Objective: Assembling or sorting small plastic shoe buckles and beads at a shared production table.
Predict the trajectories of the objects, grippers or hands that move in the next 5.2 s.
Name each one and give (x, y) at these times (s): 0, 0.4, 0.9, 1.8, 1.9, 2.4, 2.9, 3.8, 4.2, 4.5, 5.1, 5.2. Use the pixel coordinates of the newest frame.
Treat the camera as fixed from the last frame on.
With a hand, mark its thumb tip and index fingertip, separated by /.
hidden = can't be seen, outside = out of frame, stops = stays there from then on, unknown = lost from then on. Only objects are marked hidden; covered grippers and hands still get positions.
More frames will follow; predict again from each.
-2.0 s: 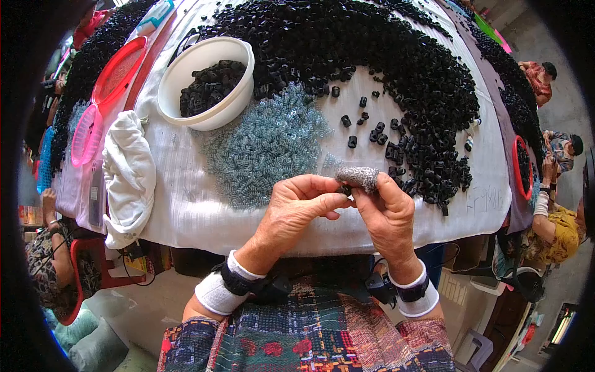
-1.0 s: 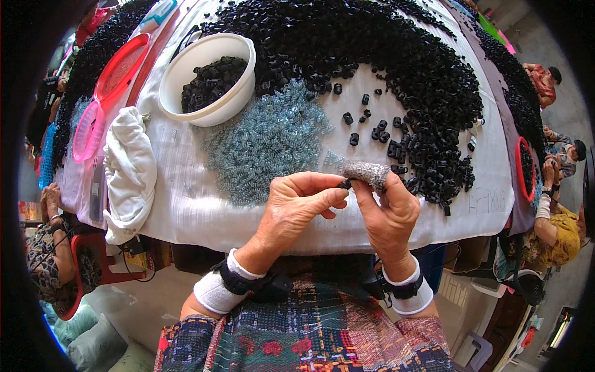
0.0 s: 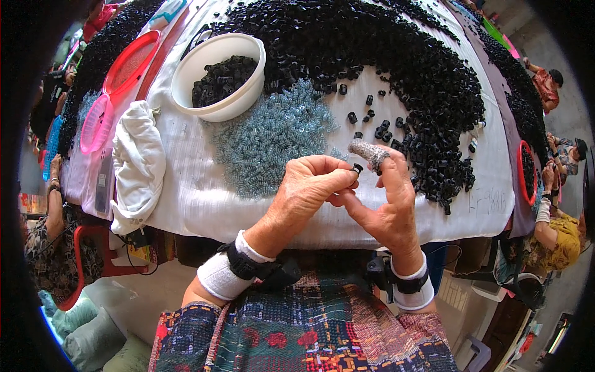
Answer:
black plastic buckle barrel: (355, 172) (350, 176) (350, 179) (344, 189) (343, 192) (257, 71) hidden hidden hidden hidden hidden hidden
black plastic buckle plunger: (358, 167) (351, 173) (351, 176) hidden hidden (256, 66) hidden hidden hidden hidden hidden hidden
black plastic buckle barrel: hidden hidden hidden hidden hidden hidden hidden hidden hidden (349, 167) (318, 168) (318, 167)
left hand: (351, 173)/(351, 172) (347, 179)/(347, 178) (347, 180)/(346, 183) (340, 189)/(343, 194) (339, 190)/(341, 196) (246, 71)/(267, 74) (224, 63)/(245, 60) (280, 137)/(292, 134) (304, 142)/(313, 140) (340, 165)/(345, 161) (310, 165)/(316, 157) (311, 167)/(316, 158)
right hand: (346, 192)/(366, 157) (343, 192)/(360, 175) (345, 187)/(360, 180) (337, 199)/(351, 191) (338, 198)/(352, 189) (391, 164)/(393, 149) (388, 152)/(390, 134) (365, 161)/(365, 143) (363, 157)/(366, 134) (351, 181)/(349, 143) (345, 170)/(354, 154) (344, 169)/(352, 155)

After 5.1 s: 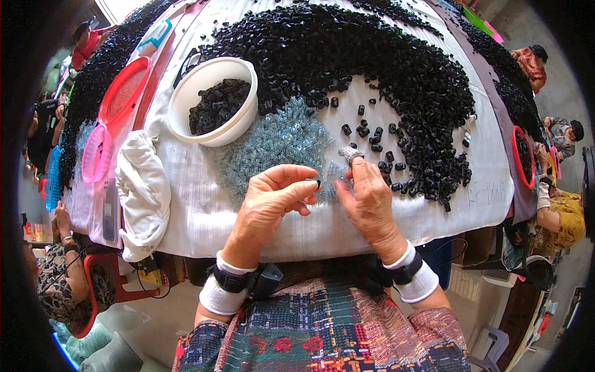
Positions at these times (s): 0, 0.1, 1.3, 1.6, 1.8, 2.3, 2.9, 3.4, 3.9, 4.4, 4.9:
black plastic buckle barrel: (318, 184) (318, 183) (337, 190) (342, 187) (343, 186) (334, 185) (337, 193) (333, 189) (334, 178) (337, 182) (335, 186)
black plastic buckle plunger: hidden hidden hidden hidden hidden hidden hidden hidden (353, 159) (344, 175) (339, 182)
left hand: (310, 182)/(315, 173) (311, 184)/(315, 175) (340, 197)/(337, 184) (340, 195)/(341, 183) (339, 192)/(341, 183) (329, 191)/(332, 185) (333, 200)/(336, 191) (330, 195)/(333, 187) (332, 186)/(332, 176) (339, 189)/(336, 178) (335, 192)/(332, 185)
right hand: (344, 181)/(351, 165) (342, 181)/(349, 167) (355, 200)/(347, 177) (364, 185)/(366, 154) (359, 193)/(358, 169) (373, 140)/(364, 117) (395, 137)/(390, 126) (367, 133)/(365, 124) (359, 161)/(361, 139) (354, 178)/(351, 160) (348, 191)/(349, 180)

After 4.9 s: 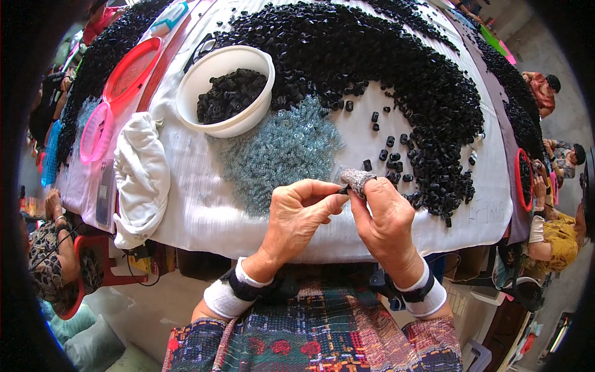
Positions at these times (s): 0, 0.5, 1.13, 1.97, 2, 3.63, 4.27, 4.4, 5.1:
black plastic buckle barrel: (343, 192) (344, 193) (344, 196) (345, 204) (345, 202) (343, 196) (344, 200) (344, 199) (341, 194)
black plastic buckle plunger: (348, 188) (347, 190) (347, 195) (348, 200) (348, 198) (346, 194) (347, 197) (349, 195) (344, 190)
right hand: (355, 198)/(358, 188) (353, 205)/(354, 189) (335, 212)/(350, 199) (339, 211)/(355, 202) (338, 211)/(354, 202) (340, 207)/(350, 188) (354, 203)/(349, 189) (354, 201)/(351, 186) (351, 194)/(352, 178)

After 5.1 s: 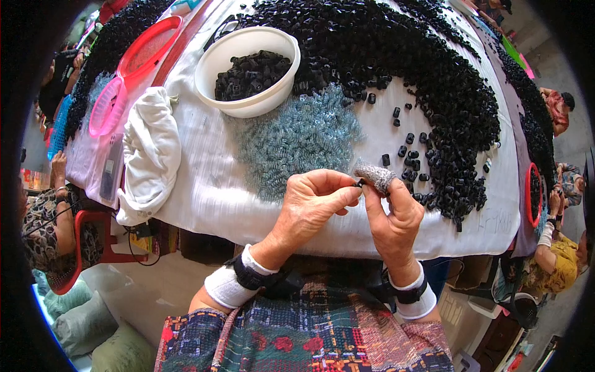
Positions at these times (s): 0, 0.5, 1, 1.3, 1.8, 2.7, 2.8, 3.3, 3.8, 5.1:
black plastic buckle plunger: (362, 182) (356, 181) hidden hidden hidden (363, 189) (363, 189) (363, 186) (379, 186) hidden
left hand: (355, 191)/(354, 184) (350, 185)/(351, 182) (356, 193)/(355, 194) (355, 194)/(355, 194) (356, 195)/(355, 196) (355, 191)/(354, 197) (356, 190)/(354, 195) (354, 194)/(353, 190) (357, 197)/(358, 189) (345, 195)/(350, 187)
right hand: (368, 187)/(370, 171) (339, 204)/(359, 173) (347, 202)/(364, 192) (348, 202)/(365, 199) (350, 203)/(364, 194) (351, 201)/(368, 194) (350, 200)/(367, 193) (363, 196)/(368, 177) (383, 186)/(387, 176) (381, 201)/(381, 190)

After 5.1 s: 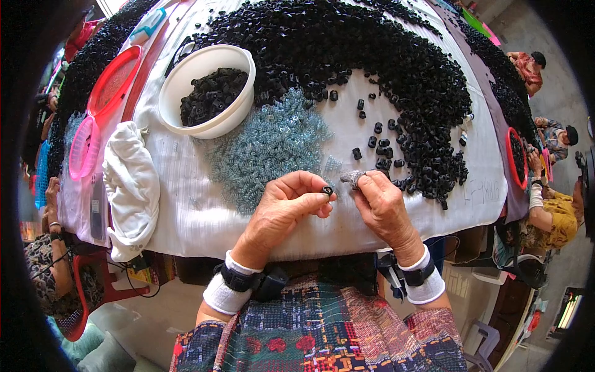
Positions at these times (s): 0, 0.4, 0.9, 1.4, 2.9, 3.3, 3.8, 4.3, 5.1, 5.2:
black plastic buckle barrel: (327, 191) (328, 189) (342, 193) (342, 192) (337, 187) (340, 193) (341, 192) (342, 193) (345, 205) (344, 210)
black plastic buckle plunger: hidden hidden (355, 186) (347, 186) (340, 183) (341, 190) hidden hidden hidden hidden
left hand: (321, 196)/(325, 187) (321, 194)/(323, 186) (337, 201)/(338, 190) (340, 201)/(338, 191) (332, 189)/(333, 188) (335, 193)/(335, 194) (338, 190)/(337, 193) (334, 193)/(337, 195) (337, 200)/(341, 203) (336, 203)/(340, 206)
right hand: (359, 194)/(357, 183) (365, 195)/(361, 183) (358, 188)/(365, 170) (353, 187)/(358, 174) (329, 206)/(345, 172) (331, 204)/(343, 184) (334, 201)/(346, 194) (331, 198)/(348, 191) (339, 211)/(351, 204) (335, 213)/(348, 207)

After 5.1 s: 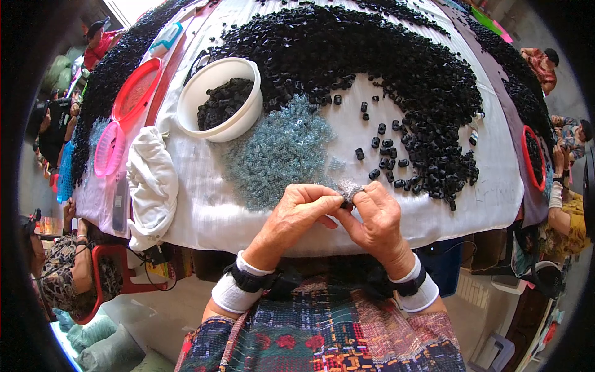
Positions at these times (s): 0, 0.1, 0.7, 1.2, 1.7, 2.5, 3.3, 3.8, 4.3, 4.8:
black plastic buckle barrel: (346, 204) (345, 209) (349, 190) (350, 186) (256, 116) hidden hidden hidden hidden hidden
black plastic buckle plunger: hidden hidden (350, 181) (303, 144) (253, 108) hidden hidden hidden hidden hidden
black plastic buckle barrel: hidden hidden hidden hidden hidden hidden (335, 183) (320, 170) (335, 181) (343, 185)
left hand: (338, 199)/(343, 202) (336, 201)/(343, 206) (341, 188)/(349, 192) (338, 174)/(347, 182) (245, 116)/(265, 117) (271, 143)/(286, 139) (333, 177)/(337, 172) (312, 173)/(318, 166) (332, 188)/(333, 177) (340, 192)/(341, 179)
right hand: (340, 210)/(351, 203) (337, 212)/(348, 205) (350, 206)/(363, 168) (339, 193)/(350, 170) (376, 162)/(374, 154) (369, 177)/(369, 159) (344, 191)/(338, 163) (355, 181)/(355, 166) (354, 194)/(350, 175) (358, 192)/(355, 176)

